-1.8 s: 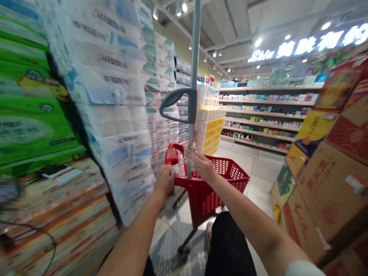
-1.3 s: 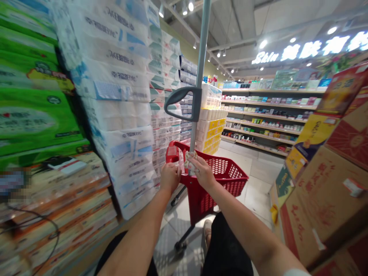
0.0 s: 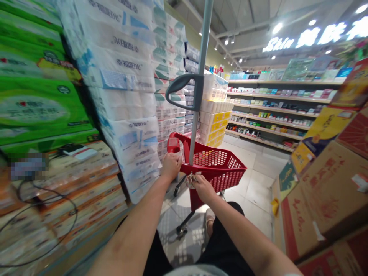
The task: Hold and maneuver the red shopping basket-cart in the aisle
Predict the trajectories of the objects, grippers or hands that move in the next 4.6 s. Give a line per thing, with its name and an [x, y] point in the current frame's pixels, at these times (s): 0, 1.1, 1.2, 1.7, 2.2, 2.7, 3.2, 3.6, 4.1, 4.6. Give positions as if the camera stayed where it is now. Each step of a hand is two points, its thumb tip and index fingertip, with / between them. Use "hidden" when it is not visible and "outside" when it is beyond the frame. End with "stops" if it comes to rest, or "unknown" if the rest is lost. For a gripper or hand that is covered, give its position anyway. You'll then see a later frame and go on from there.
red shopping cart: [208, 168] [207, 169] [206, 168] [205, 168] [205, 169] [202, 167] [200, 167] stops
crumpled whitish cleaning cloth: [190, 181] [188, 184] [188, 183] [187, 186] [186, 189] [183, 189] [180, 179] [186, 167] [193, 168] [192, 168]
left hand: [181, 157]/[180, 163] [180, 158]/[179, 164] [179, 158]/[179, 164] [179, 158]/[178, 165] [178, 157]/[177, 164] [174, 156]/[173, 163] [172, 156]/[170, 163] stops
right hand: [193, 182]/[188, 179] [192, 184]/[188, 183] [193, 184]/[188, 183] [193, 188]/[188, 186] [193, 191]/[187, 190] [190, 192]/[185, 191] [188, 182]/[182, 179] [192, 172]/[188, 165] [200, 174]/[195, 168] [199, 173]/[193, 168]

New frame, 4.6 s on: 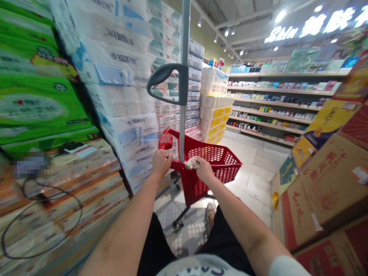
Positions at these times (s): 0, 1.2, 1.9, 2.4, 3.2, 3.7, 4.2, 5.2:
crumpled whitish cleaning cloth: [191, 163] [190, 162] [188, 170] [193, 166] [199, 171] [207, 173] [229, 173] [193, 174]
right hand: [199, 169]/[192, 164] [198, 171]/[192, 157] [190, 170]/[189, 161] [198, 170]/[193, 163] [203, 174]/[199, 169] [210, 174]/[206, 173] [230, 175]/[226, 173] [201, 177]/[196, 165]

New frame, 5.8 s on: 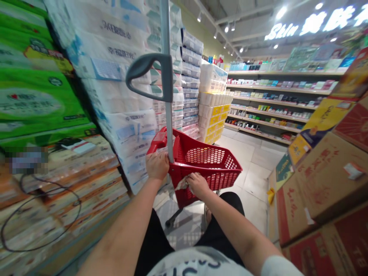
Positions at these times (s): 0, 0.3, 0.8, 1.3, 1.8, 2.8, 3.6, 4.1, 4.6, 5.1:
red shopping cart: [195, 166] [195, 165] [195, 166] [195, 165] [194, 166] [195, 166] [193, 161] [191, 157] stops
crumpled whitish cleaning cloth: [182, 183] [183, 185] [182, 187] [183, 184] [185, 188] [187, 182] [172, 176] [171, 179] [182, 175] [194, 183]
left hand: [167, 156]/[167, 158] [167, 156]/[167, 158] [167, 156]/[167, 159] [168, 156]/[168, 159] [168, 156]/[168, 159] [168, 156]/[168, 158] [165, 150]/[166, 153] [165, 146]/[164, 150] stops
right hand: [188, 181]/[185, 180] [187, 184]/[186, 182] [188, 185]/[185, 182] [189, 183]/[185, 180] [189, 185]/[187, 184] [193, 182]/[190, 179] [177, 177]/[175, 173] [177, 177]/[172, 174] [187, 175]/[184, 172] [196, 180]/[193, 179]

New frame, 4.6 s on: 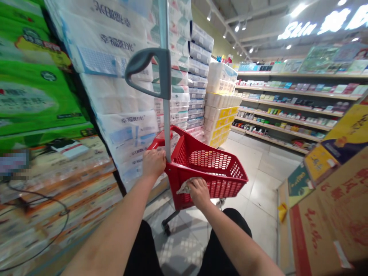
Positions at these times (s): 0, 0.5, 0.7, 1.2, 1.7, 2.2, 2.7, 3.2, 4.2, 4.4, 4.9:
crumpled whitish cleaning cloth: [184, 188] [197, 198] [197, 188] [195, 188] [200, 195] [213, 188] [219, 186] [218, 186] [221, 190] [223, 191] [216, 187]
left hand: [165, 154]/[164, 158] [164, 153]/[163, 157] [164, 154]/[164, 156] [166, 155]/[166, 157] [166, 155]/[166, 156] [167, 153]/[165, 155] [169, 158]/[167, 151] [198, 171]/[197, 166] [198, 173]/[197, 172] stops
right hand: [190, 189]/[186, 185] [200, 194]/[196, 193] [206, 189]/[202, 185] [200, 190]/[196, 185] [205, 193]/[201, 189] [220, 191]/[217, 184] [223, 188]/[223, 183] [223, 187]/[227, 181] [226, 193]/[225, 187] [225, 193]/[226, 188] [218, 189]/[218, 183]

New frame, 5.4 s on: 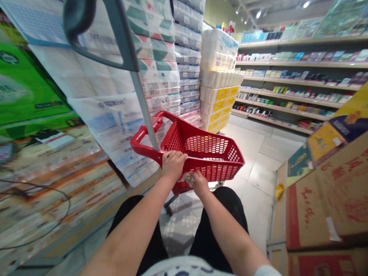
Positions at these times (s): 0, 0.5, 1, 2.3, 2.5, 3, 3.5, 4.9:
crumpled whitish cleaning cloth: [188, 178] [185, 181] [187, 179] [190, 176] [189, 176] [196, 173] [192, 175] [180, 188]
right hand: [193, 179]/[190, 173] [189, 183]/[184, 176] [193, 181]/[187, 176] [194, 177]/[189, 170] [193, 177]/[189, 170] [188, 179]/[182, 173] [189, 178]/[183, 174] [179, 189]/[175, 186]

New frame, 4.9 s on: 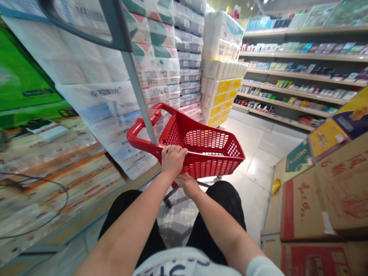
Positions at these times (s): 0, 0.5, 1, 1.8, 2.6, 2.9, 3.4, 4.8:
crumpled whitish cleaning cloth: [178, 182] [189, 174] [191, 172] [209, 170] [213, 169] [218, 170] [228, 168] [223, 163]
right hand: [178, 182]/[174, 180] [189, 175]/[183, 171] [192, 174]/[187, 171] [209, 172]/[204, 167] [214, 171]/[211, 167] [219, 171]/[217, 166] [230, 170]/[232, 164] [224, 163]/[226, 158]

